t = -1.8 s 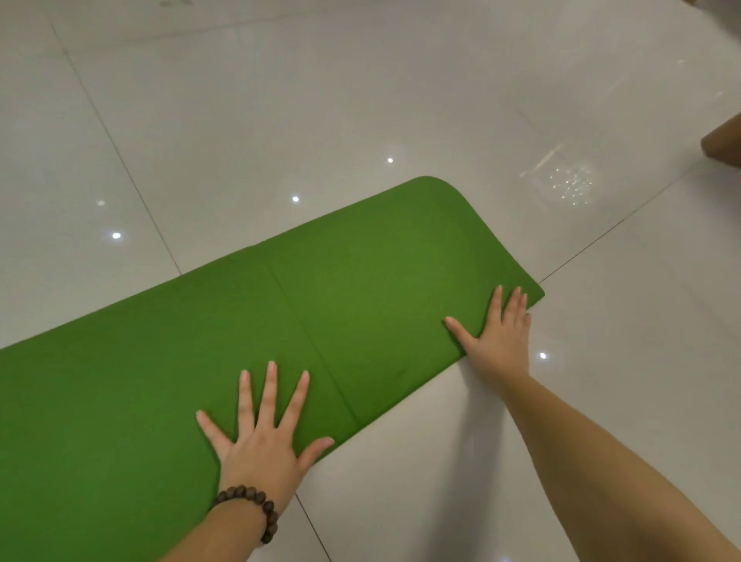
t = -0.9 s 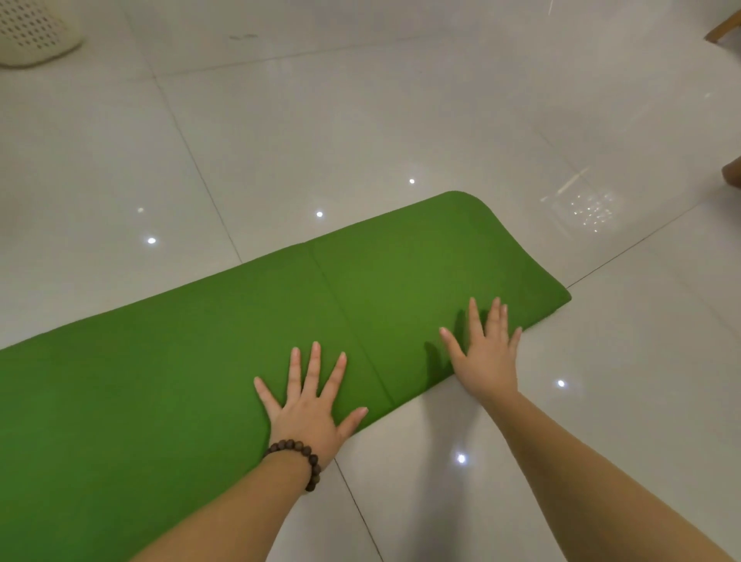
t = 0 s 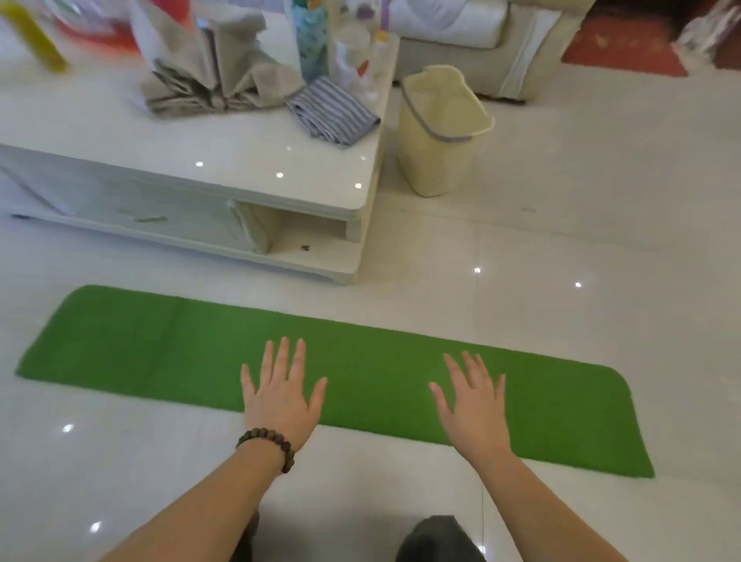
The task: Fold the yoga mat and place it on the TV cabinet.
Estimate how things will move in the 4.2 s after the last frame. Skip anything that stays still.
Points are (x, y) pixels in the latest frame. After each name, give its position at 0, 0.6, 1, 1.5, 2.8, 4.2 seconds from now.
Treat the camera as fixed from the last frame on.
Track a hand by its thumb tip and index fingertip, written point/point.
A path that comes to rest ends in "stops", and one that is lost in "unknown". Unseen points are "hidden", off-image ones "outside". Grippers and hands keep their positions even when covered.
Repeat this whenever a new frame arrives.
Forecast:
left hand: (323, 372)/(299, 336) outside outside outside outside (142, 306)/(169, 292)
right hand: (434, 380)/(447, 352) outside outside outside outside (111, 370)/(129, 382)

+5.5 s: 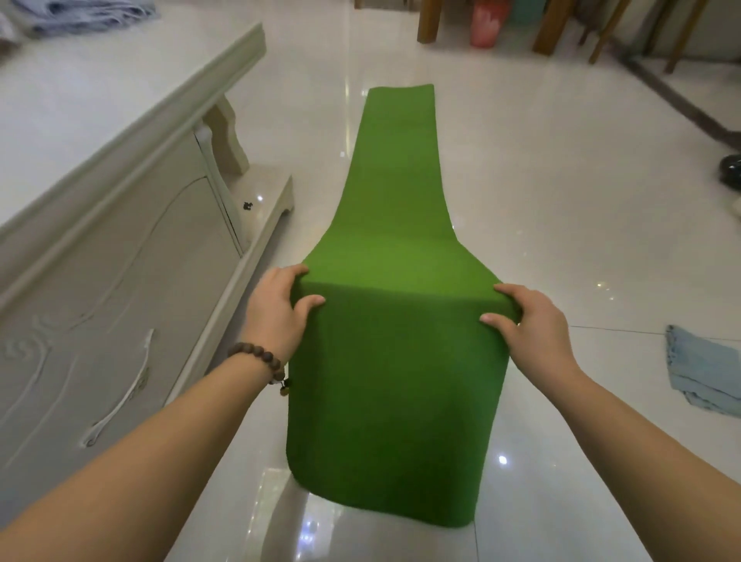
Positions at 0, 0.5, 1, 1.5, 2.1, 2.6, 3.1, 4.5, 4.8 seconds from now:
green yoga mat: (396, 301) (435, 222) (428, 247) (458, 224) (412, 166) (404, 216) (403, 221) (414, 146) (414, 158)
left hand: (321, 291)/(305, 265) (316, 203)/(298, 184) (332, 181)/(302, 152) (365, 224)/(328, 215) (360, 202)/(338, 174) (367, 232)/(353, 221) (366, 237)/(342, 225) (367, 143)/(346, 122) (369, 146)/(350, 139)
right hand: (482, 313)/(495, 284) (580, 249)/(612, 233) (544, 200)/(559, 185) (495, 265)/(517, 240) (477, 225)/(491, 217) (448, 247)/(463, 242) (433, 239)/(457, 233) (465, 146)/(483, 122) (467, 157)/(476, 130)

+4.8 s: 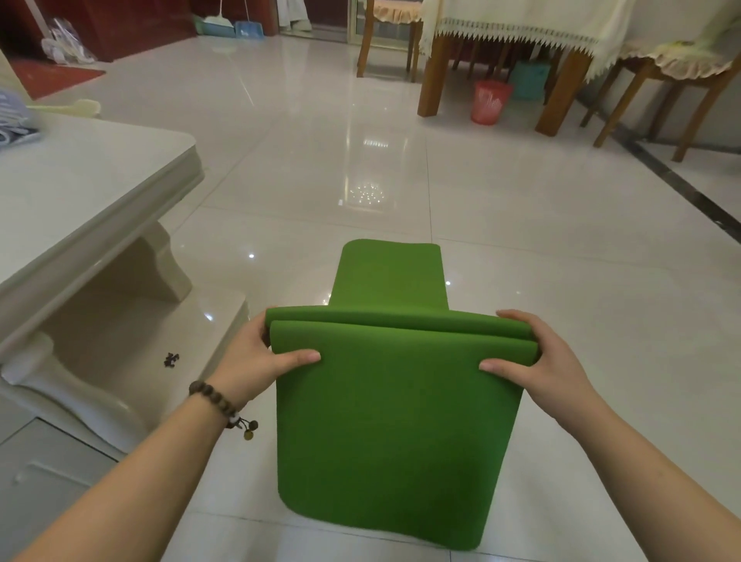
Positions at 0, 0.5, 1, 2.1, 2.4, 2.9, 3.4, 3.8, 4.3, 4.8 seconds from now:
green yoga mat: (394, 400) (394, 439) (397, 427) (389, 424) (390, 431) (388, 430) (383, 428) (385, 430) (376, 452) (375, 455)
left hand: (322, 362)/(305, 315) (297, 352)/(276, 313) (342, 317)/(303, 284) (358, 394)/(346, 355) (397, 429)/(393, 378) (405, 489)/(385, 446) (355, 445)/(333, 414) (350, 446)/(316, 406) (322, 430)/(308, 388) (320, 439)/(301, 393)
right hand: (479, 365)/(493, 320) (516, 369)/(547, 344) (472, 323)/(504, 303) (449, 408)/(459, 423) (445, 449)/(500, 440) (433, 425)/(441, 391) (434, 385)/(446, 353) (437, 389)/(447, 355) (443, 452)/(472, 413) (435, 433)/(459, 392)

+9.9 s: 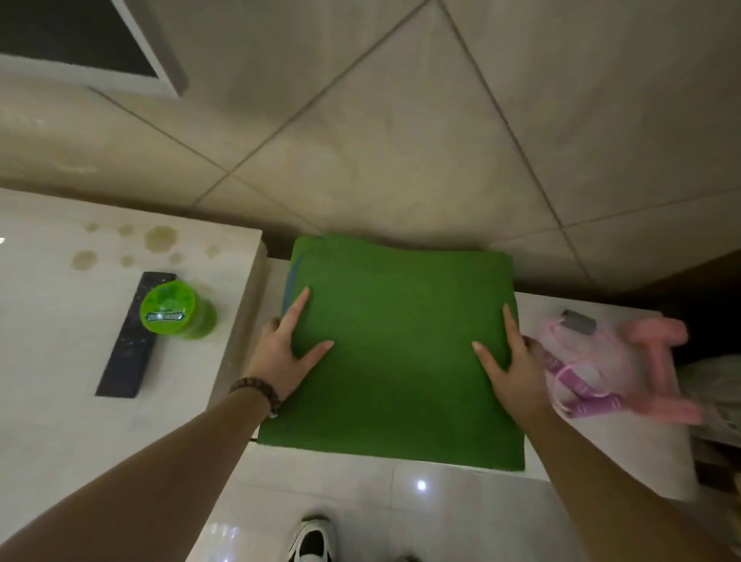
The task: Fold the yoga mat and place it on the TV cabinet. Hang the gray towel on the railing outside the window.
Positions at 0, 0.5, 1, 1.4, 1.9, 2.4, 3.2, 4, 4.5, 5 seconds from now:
green yoga mat: (396, 353) (391, 347) (372, 343) stops
left hand: (331, 340)/(305, 284) (338, 365)/(302, 297) (315, 352)/(281, 291) (348, 380)/(329, 331) (339, 353)/(312, 306) (345, 296)/(315, 256) (341, 385)/(321, 339) (342, 384)/(318, 341) (277, 476)/(228, 379) unknown
right hand: (474, 342)/(507, 301) (457, 359)/(501, 321) (435, 362)/(484, 326) (355, 378)/(370, 339) (423, 363)/(443, 330) (420, 305)/(447, 276) (404, 399)/(428, 363) (418, 401)/(435, 363) (496, 463)/(506, 380) unknown

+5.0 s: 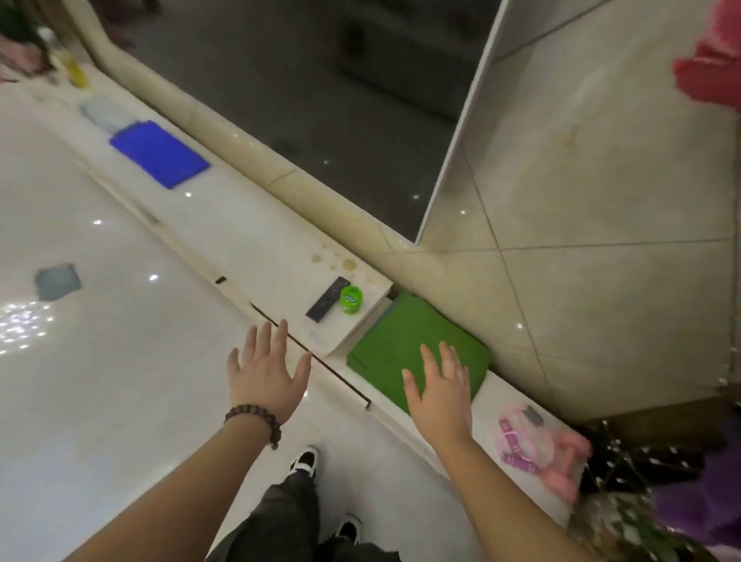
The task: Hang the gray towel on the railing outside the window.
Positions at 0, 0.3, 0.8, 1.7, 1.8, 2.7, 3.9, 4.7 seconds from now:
small gray-blue towel: (57, 282) (57, 282) (57, 282) (57, 282) (57, 282) (57, 282) (5, 251) outside
left hand: (306, 349)/(281, 316) (163, 378)/(124, 356) outside outside outside outside outside outside
right hand: (408, 369)/(423, 347) (278, 350)/(293, 322) (15, 311)/(51, 291) outside outside outside (14, 252)/(18, 250) outside

